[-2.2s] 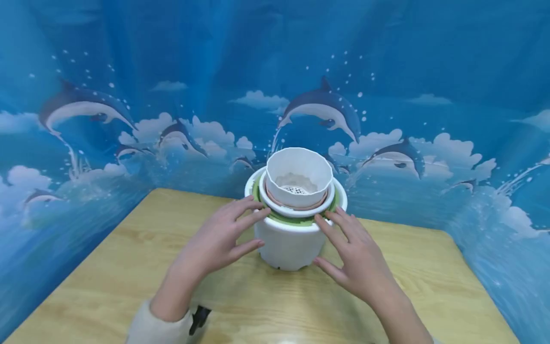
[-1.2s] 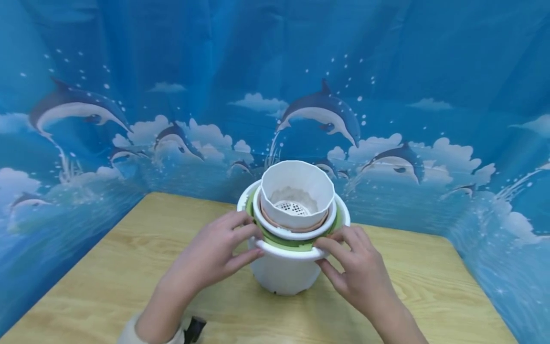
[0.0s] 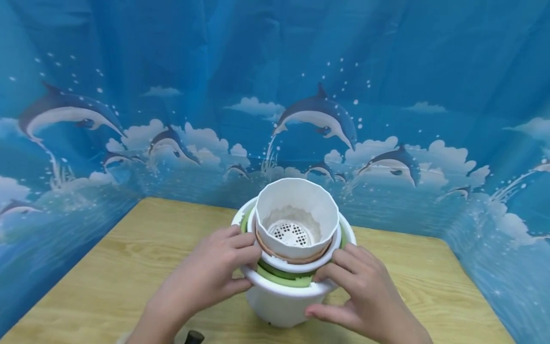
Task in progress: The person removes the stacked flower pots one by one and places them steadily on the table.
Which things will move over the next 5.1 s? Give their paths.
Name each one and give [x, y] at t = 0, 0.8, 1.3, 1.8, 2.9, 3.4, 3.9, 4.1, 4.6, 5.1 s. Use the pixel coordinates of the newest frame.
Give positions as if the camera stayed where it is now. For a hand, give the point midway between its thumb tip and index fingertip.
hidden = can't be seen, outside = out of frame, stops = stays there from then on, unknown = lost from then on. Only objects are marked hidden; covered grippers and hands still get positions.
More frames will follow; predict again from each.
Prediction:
small white faceted flower pot: [297, 218] [296, 224] [298, 224] [299, 224] [316, 217] [345, 207] [386, 189] [394, 188] [393, 202] [382, 232]
left hand: [255, 279] [252, 289] [252, 288] [252, 289] [252, 290] [254, 288] stops
right hand: [310, 299] [327, 259] [320, 258] [319, 258] [337, 264] [367, 256] [396, 238] [399, 230] [392, 221] [382, 228]

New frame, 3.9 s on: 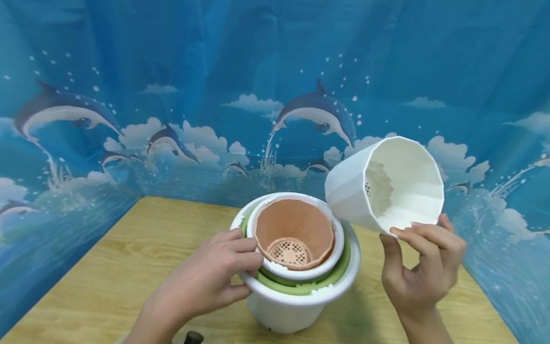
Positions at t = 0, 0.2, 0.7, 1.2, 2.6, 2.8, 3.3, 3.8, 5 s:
small white faceted flower pot: [386, 186] [394, 185] [393, 199] [382, 229] [421, 234] stops
right hand: [396, 235] [399, 227] [392, 218] [382, 225] [413, 234] [419, 234] [426, 234] [413, 226] [316, 264]

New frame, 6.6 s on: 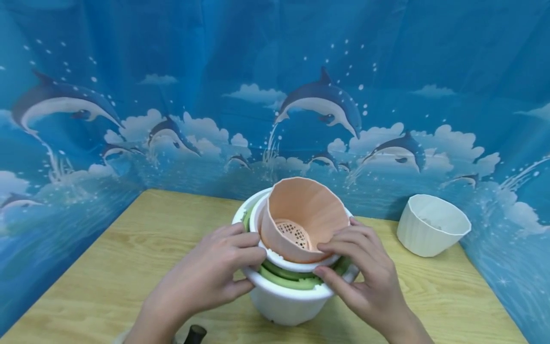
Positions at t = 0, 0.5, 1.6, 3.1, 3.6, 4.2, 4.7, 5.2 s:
peach faceted flower pot: [305, 221] [307, 218] [310, 216] [337, 198] [356, 189] [377, 181] [383, 179] [386, 180]
right hand: [318, 260] [328, 255] [332, 255] [368, 247] [382, 239] [395, 229] [398, 224] [398, 222]

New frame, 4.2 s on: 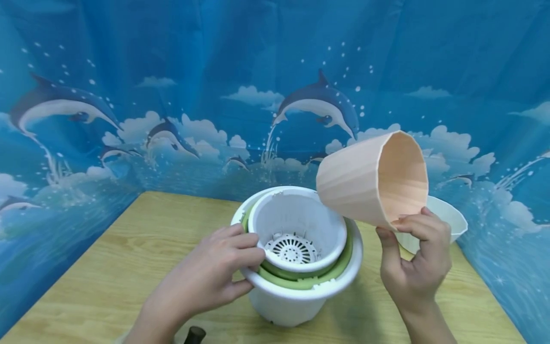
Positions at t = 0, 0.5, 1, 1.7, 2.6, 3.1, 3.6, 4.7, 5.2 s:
peach faceted flower pot: [374, 181] [380, 179] [383, 180] [385, 181] [385, 183] [384, 185] [380, 192] [372, 214] [371, 220]
right hand: [392, 228] [395, 223] [395, 221] [395, 217] [393, 213] [390, 211] [384, 212] [370, 223] [368, 227]

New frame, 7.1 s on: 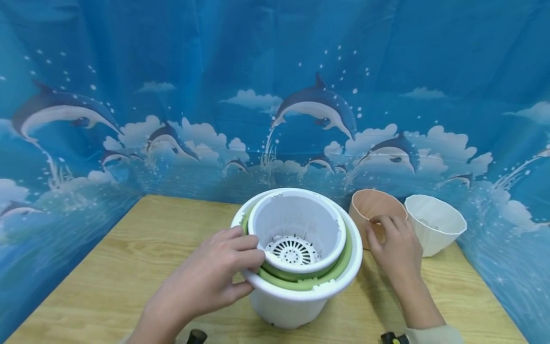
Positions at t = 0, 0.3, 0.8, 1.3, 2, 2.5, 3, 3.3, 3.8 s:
right hand: [372, 226] [363, 218] [334, 250] [325, 259] [323, 256] [324, 256] [323, 256] [323, 255] [328, 252]

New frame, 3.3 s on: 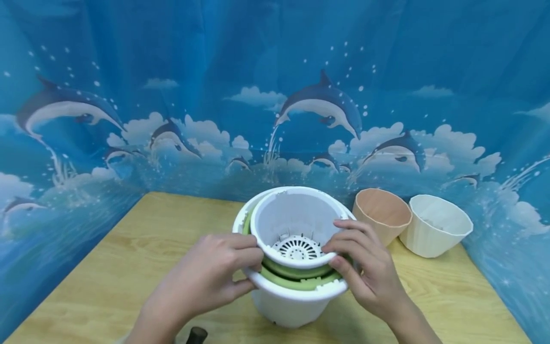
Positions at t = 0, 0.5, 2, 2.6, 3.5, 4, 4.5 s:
medium white round-rimmed flower pot: [300, 228] [303, 225] [303, 226] [305, 223] [329, 206] [350, 202] [377, 189]
right hand: [327, 255] [332, 252] [328, 255] [331, 252] [367, 250] [380, 252] [390, 243]

